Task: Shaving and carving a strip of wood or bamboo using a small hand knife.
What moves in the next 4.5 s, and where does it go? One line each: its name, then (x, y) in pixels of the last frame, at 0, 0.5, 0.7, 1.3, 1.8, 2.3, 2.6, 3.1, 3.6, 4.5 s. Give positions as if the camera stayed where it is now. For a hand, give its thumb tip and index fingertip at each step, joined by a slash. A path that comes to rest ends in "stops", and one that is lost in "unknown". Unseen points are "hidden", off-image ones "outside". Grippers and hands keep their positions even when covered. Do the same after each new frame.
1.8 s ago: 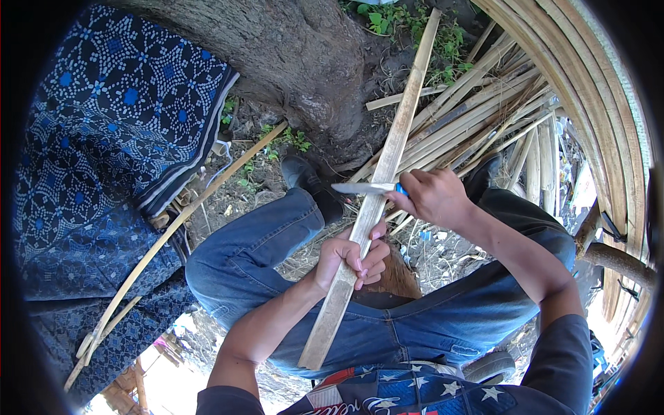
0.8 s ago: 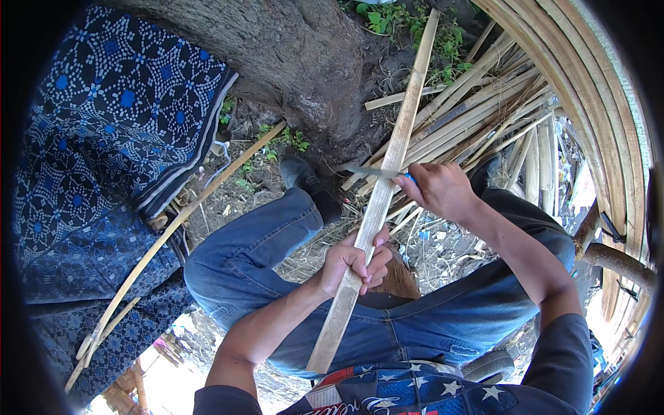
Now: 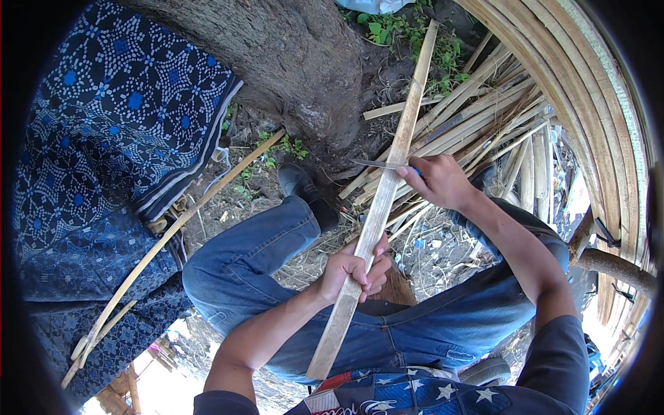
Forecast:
long flat bamboo strip: (381, 204) (382, 199) (385, 197) (399, 196) (394, 191) (409, 186) (397, 183) (403, 182) (392, 174) (397, 184)
small knife with blue handle: (397, 167) (410, 136) (417, 125) (474, 102) (427, 110) (477, 97) (438, 113) (478, 103) (405, 148) (457, 92)
left hand: (362, 279)/(376, 254) (363, 275)/(373, 251) (365, 276)/(375, 251) (378, 293)/(383, 268) (377, 285)/(379, 263) (391, 282)/(385, 270) (384, 273)/(378, 260) (386, 275)/(380, 264) (382, 248)/(379, 248) (384, 264)/(381, 258)
right hand: (405, 162)/(421, 172) (413, 141)/(429, 138) (416, 132)/(433, 130) (470, 99)/(478, 116) (424, 115)/(438, 121) (466, 99)/(478, 112) (440, 107)/(444, 125) (474, 100)/(480, 118) (415, 143)/(427, 152) (458, 96)/(469, 110)

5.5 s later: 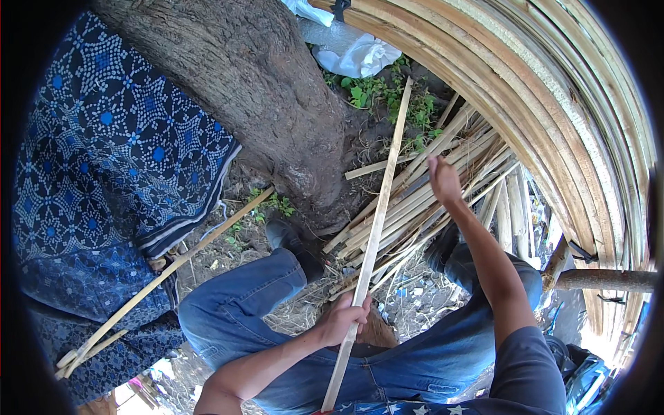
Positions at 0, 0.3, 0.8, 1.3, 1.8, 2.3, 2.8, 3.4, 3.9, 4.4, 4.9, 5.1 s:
long flat bamboo strip: (375, 239) (371, 235) (375, 237) (365, 236) (360, 223) (364, 206) (363, 208) (368, 214) (355, 212) (360, 212) (359, 216) (355, 215)
small knife with blue handle: (432, 158) (413, 153) (403, 161) (425, 162) (352, 245) (363, 225) (354, 247) (407, 182) (390, 206) (373, 205) (376, 201) (381, 205)
left hand: (363, 319)/(365, 306) (360, 311)/(365, 300) (362, 313)/(367, 303) (356, 294)/(356, 291) (362, 276)/(360, 275) (366, 248)/(374, 239) (364, 276)/(368, 260) (372, 282)/(365, 261) (359, 267)/(352, 258) (360, 272)/(350, 264) (360, 275)/(347, 268) (355, 277)/(346, 268)
right hand: (428, 157)/(433, 169) (412, 156)/(423, 170) (402, 164)/(415, 171) (422, 160)/(430, 177) (361, 256)/(380, 258) (373, 232)/(385, 233) (363, 253)/(378, 251) (403, 181)/(417, 194) (389, 210)/(400, 218) (375, 220)/(394, 222) (378, 214)/(395, 216) (377, 211)/(392, 218)

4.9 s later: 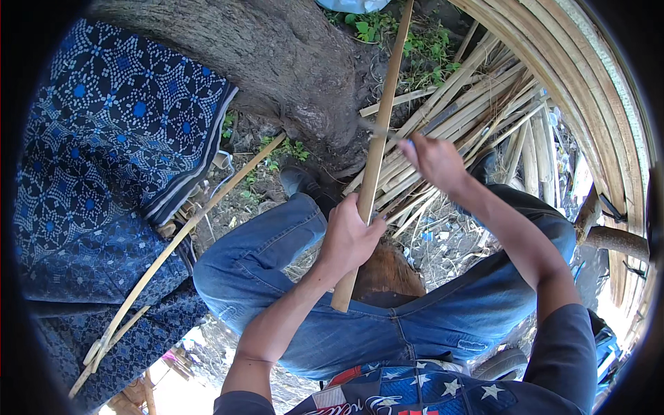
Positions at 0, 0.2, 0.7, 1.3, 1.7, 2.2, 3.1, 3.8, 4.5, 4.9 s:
long flat bamboo strip: (377, 151) (373, 151) (381, 156) (372, 151) (371, 156) (383, 160) (376, 155) (379, 165) (381, 159) (378, 158)
small knife with blue handle: (394, 136) (401, 139) (426, 102) (369, 198) (362, 208) (445, 100) (405, 156) (380, 194) (450, 105) (376, 217)
left hand: (381, 217)/(368, 210) (376, 219)/(366, 211) (381, 229)/(372, 221) (378, 219)/(371, 209) (378, 232)/(371, 216) (391, 244)/(380, 227) (353, 191)/(379, 204) (358, 191)/(379, 211) (353, 193)/(376, 214) (368, 240)/(375, 218)
right hand: (398, 149)/(416, 152) (397, 146)/(413, 155) (417, 113)/(430, 126) (380, 199)/(400, 193) (371, 212)/(393, 199) (436, 104)/(447, 124) (407, 155)/(415, 166) (388, 203)/(407, 194) (454, 106)/(454, 135) (384, 223)/(407, 218)

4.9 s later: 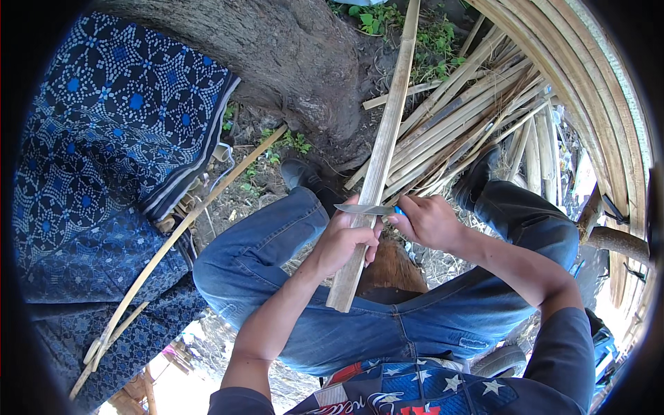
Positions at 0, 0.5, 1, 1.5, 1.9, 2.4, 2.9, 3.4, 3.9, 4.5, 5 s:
long flat bamboo strip: (384, 150) (381, 151) (380, 149) (380, 147) (381, 148) (389, 154) (381, 147) (384, 152) (386, 159) (389, 157) (371, 179)
small knife with blue handle: (381, 211) (381, 207) (382, 196) (385, 190) (392, 168) (463, 111) (381, 202) (391, 176) (411, 111) (408, 99) (405, 172)
left hand: (373, 234)/(380, 213) (379, 230)/(380, 206) (383, 225)/(379, 207) (388, 216)/(372, 203) (388, 212)/(375, 212) (392, 222)/(384, 224) (382, 231)/(377, 228) (388, 234)/(379, 223) (390, 247)/(380, 236) (385, 229)/(385, 226) (358, 168)/(378, 195)
right hand: (389, 217)/(412, 213) (386, 215)/(410, 203) (389, 205)/(411, 193) (390, 196)/(412, 184) (395, 179)/(417, 170) (459, 107)/(464, 132) (391, 203)/(407, 204) (396, 182)/(417, 177) (413, 124)/(432, 127) (405, 111)/(411, 132) (399, 174)/(409, 188)

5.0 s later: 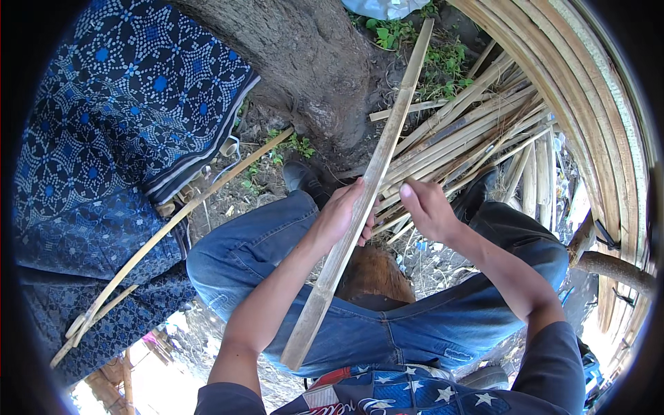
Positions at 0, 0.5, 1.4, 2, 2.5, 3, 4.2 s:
long flat bamboo strip: (371, 187) (377, 193) (377, 196) (370, 197) (377, 198) stops
small knife with blue handle: (405, 184) (389, 193) (413, 146) (385, 178) (402, 173) (417, 153) (398, 173)
left hand: (360, 175)/(376, 203) (366, 192)/(378, 221) (367, 205)/(379, 233) (355, 197)/(375, 221) (367, 211)/(378, 231) (372, 210)/(383, 229) (370, 206)/(379, 225)
right hand: (399, 185)/(407, 200) (392, 201)/(414, 196) (420, 154)/(438, 155) (394, 180)/(407, 185) (407, 179)/(423, 172) (425, 153)/(440, 151) (405, 177)/(424, 176)

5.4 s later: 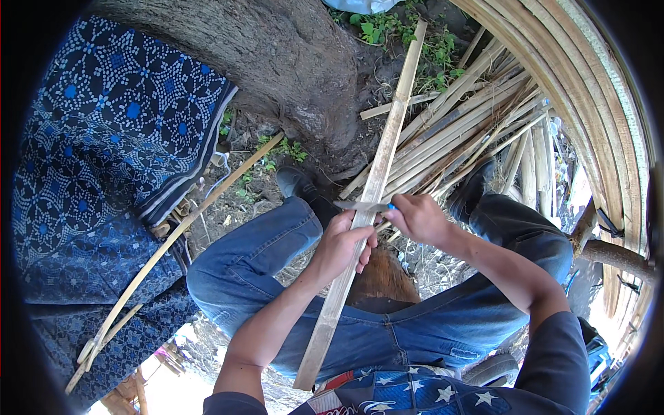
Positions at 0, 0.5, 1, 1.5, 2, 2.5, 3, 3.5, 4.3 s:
long flat bamboo strip: (369, 203) (371, 201) (376, 205) (371, 204) (374, 205) (377, 194) (382, 174) (378, 174) (383, 177)
small knife with blue handle: (378, 206) (373, 214) (454, 120) (369, 224) (439, 128) (409, 165) (400, 172) (374, 211) (396, 158)
left hand: (369, 221)/(378, 221) (374, 232)/(378, 221) (378, 239)/(384, 221) (374, 234)/(378, 228) (378, 231)/(382, 220) (383, 233)/(381, 223) (387, 225)/(387, 206) (387, 229)/(382, 232) (387, 233)/(386, 231)
right hand: (385, 210)/(402, 210) (379, 221)/(402, 214) (449, 126)/(460, 141) (376, 231)/(398, 223) (436, 128)/(442, 140) (415, 171)/(424, 181) (409, 179)/(421, 185) (382, 216)/(402, 209) (406, 164)/(415, 171)

